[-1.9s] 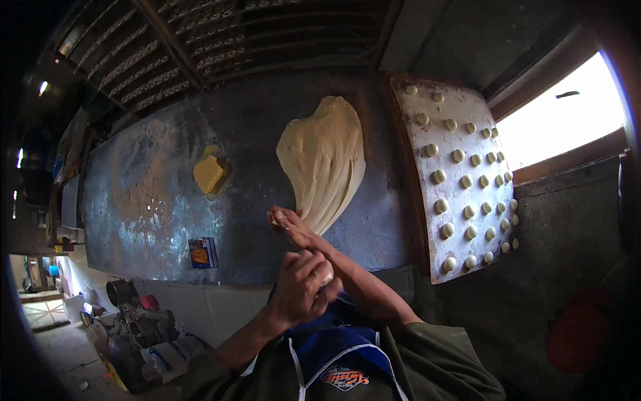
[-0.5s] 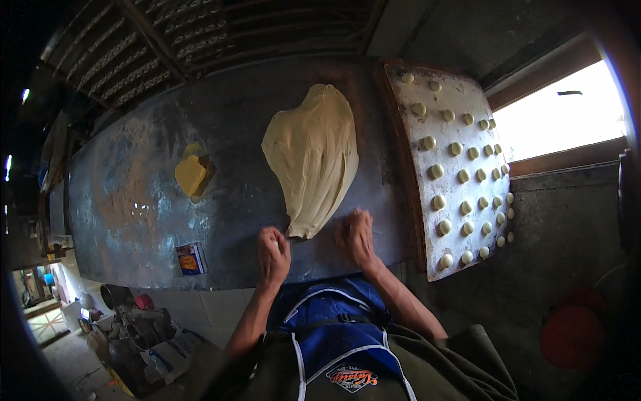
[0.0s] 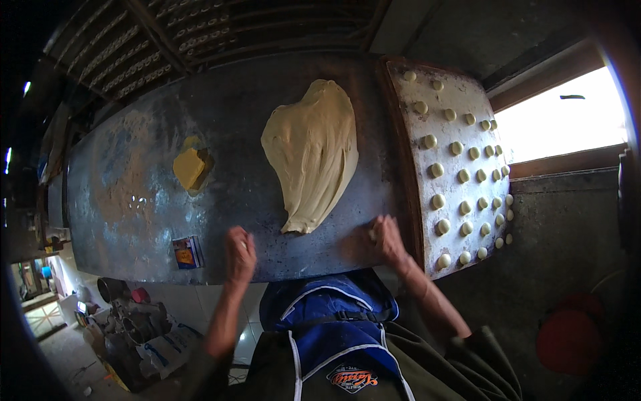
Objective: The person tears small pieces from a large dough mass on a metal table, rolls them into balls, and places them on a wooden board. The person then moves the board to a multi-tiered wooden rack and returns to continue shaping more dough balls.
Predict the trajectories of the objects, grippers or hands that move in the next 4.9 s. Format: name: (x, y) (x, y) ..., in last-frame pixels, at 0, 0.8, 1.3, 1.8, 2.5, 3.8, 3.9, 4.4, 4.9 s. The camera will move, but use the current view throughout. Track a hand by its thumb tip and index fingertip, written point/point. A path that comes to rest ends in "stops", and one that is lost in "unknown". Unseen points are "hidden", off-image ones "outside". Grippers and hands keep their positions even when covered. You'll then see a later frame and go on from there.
large dough mass: (311, 155) (311, 155) (311, 155) (311, 155) (312, 154) (305, 142) stops
small dough ball: (373, 235) (455, 146) (499, 86) (468, 90) stops
left hand: (248, 231)/(242, 232) (248, 254)/(253, 247) (450, 86)/(459, 59) (386, 177)/(381, 159) (322, 230)/(335, 234) (296, 197)/(303, 199) (298, 198)/(305, 200) (295, 198)/(302, 201) (293, 199)/(300, 203)
right hand: (358, 230)/(368, 215) (357, 226)/(359, 219) (491, 91)/(525, 93) (442, 158)/(464, 140) (339, 240)/(344, 226) (331, 235)/(341, 223) (351, 242)/(358, 233) (358, 218)/(366, 210) (343, 206)/(353, 196)

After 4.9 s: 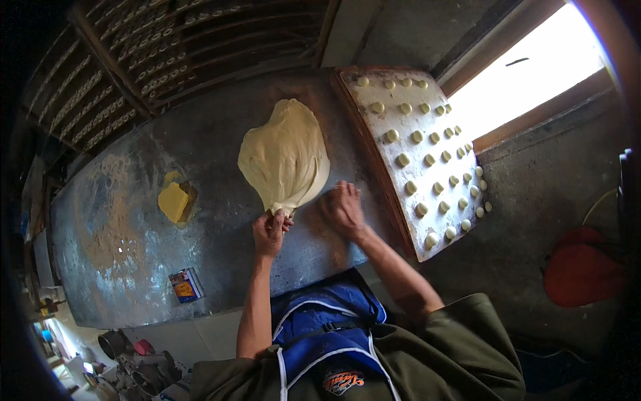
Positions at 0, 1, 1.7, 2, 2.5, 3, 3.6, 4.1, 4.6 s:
small dough ball: hidden (339, 235) (430, 85) stops
left hand: (280, 213)/(286, 216) (261, 216)/(268, 219) (255, 338)/(247, 331) (281, 345)/(278, 340) (310, 383)/(312, 379) (242, 391)/(243, 386) (184, 390)/(190, 387) (109, 359)/(113, 357) (78, 315)/(81, 317)
right hand: (326, 213)/(334, 201) (344, 241)/(343, 230) (439, 105)/(467, 97) (341, 326)/(310, 312) (275, 213)/(285, 183) (226, 207)/(239, 181) (88, 291)/(82, 271) (79, 281)/(81, 267) (59, 256)/(61, 244)

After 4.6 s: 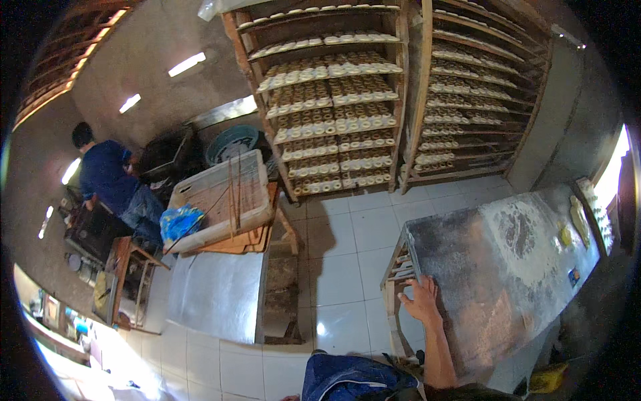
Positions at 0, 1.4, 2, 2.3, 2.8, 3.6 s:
floured wooden board: (599, 213) (599, 213) (599, 213) (599, 213) (595, 214) (584, 207)
small dough ball: (590, 188) (590, 188) (590, 188) (590, 188) (590, 188) (577, 173)
small dough ball: (592, 188) (592, 188) (592, 188) (592, 188) (592, 188) (581, 173)
small dough ball: (593, 187) (593, 187) (593, 187) (593, 187) (593, 187) (583, 171)
left hand: (297, 390)/(301, 392) (395, 179)/(392, 184) (498, 163)/(497, 168) (557, 172)/(557, 177) (577, 189)/(577, 193) (554, 172)/(555, 174)
right hand: (404, 297)/(414, 280) (462, 176)/(470, 184) (543, 174)/(546, 177) (559, 189)/(561, 191) (549, 187)/(550, 189) (596, 239)/(595, 233)

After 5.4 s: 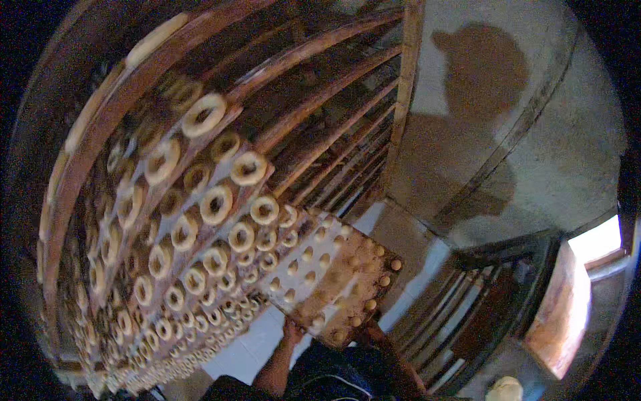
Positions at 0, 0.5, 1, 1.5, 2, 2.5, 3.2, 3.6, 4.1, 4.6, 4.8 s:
large dough mass: (506, 390) (506, 390) (506, 390) (506, 390) outside stops
floured wooden board: (330, 278) (299, 259) hidden hidden hidden hidden hidden hidden hidden hidden hidden
left hand: (289, 311)/(298, 309) (271, 310)/(276, 310) (261, 286)/(267, 287) (364, 312)/(368, 308) (481, 394)/(491, 389) (469, 398)/outside outside (477, 353)/(483, 356) (491, 364)/(501, 365) (479, 372)/(486, 371) (496, 366)/(503, 364)
right hand: (357, 329)/(355, 326) (289, 295)/(289, 291) (263, 275)/(266, 270) (442, 379)/(448, 377) outside (457, 396)/(449, 395) (477, 379)/(466, 380) outside outside outside outside

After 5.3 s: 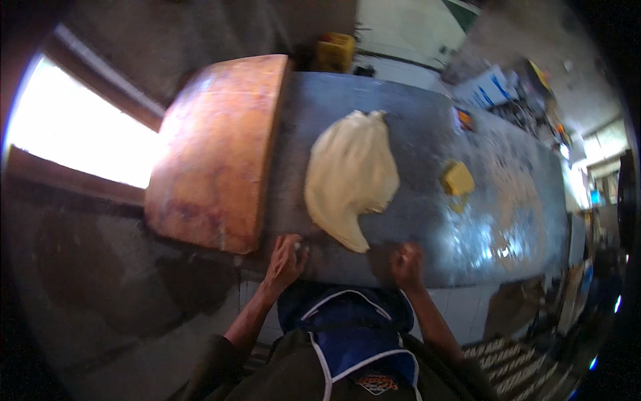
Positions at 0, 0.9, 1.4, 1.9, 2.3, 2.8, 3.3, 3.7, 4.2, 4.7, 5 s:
small dough ball: (297, 247) (232, 229) stops
left hand: (301, 248)/(299, 239) (269, 262)/(247, 244) (319, 253)/(315, 231) (300, 169)/(309, 152) (303, 178)/(324, 173) (286, 191)/(311, 190) (317, 211)/(318, 211) (347, 256)/(341, 244) (348, 236)/(356, 244) (351, 275)/(352, 271) (404, 294)/(405, 287)
right hand: (395, 252)/(402, 247) (283, 205)/(296, 174) (444, 175)/(463, 160) (397, 240)/(333, 224) (397, 228)/(398, 198) (389, 226)/(372, 231) (407, 230)/(420, 209) (371, 244)/(363, 248) (354, 266)/(357, 269) (302, 260)/(299, 255) (378, 248)/(377, 245)

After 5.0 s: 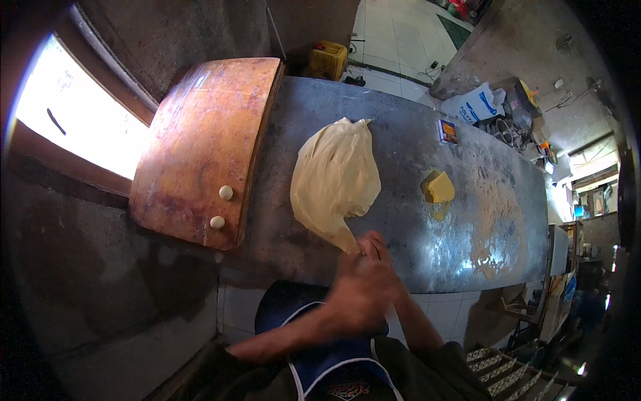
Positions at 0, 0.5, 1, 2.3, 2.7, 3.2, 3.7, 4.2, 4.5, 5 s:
small dough ball: hidden hidden (279, 239) (278, 243) (274, 242) (274, 242) (264, 245) (254, 249) (248, 251) (189, 214)
small dough ball: hidden hidden (397, 270) (404, 265) (377, 283) hidden hidden hidden (414, 257) (189, 178)
left hand: (382, 293)/(384, 287) (294, 245)/(289, 240) (279, 235)/(272, 223) (279, 254)/(287, 232) (369, 296)/(374, 279) (323, 236)/(326, 218) (272, 226)/(265, 221) (285, 240)/(282, 234) (254, 258)/(255, 254) (203, 217)/(172, 200)
right hand: (358, 250)/(356, 248) (354, 260)/(365, 253) (381, 269)/(392, 264) (400, 272)/(410, 257) (372, 282)/(375, 279) (387, 271)/(391, 270) (392, 253)/(401, 249) (382, 249)/(389, 246) (412, 255)/(417, 251) (190, 184)/(188, 144)

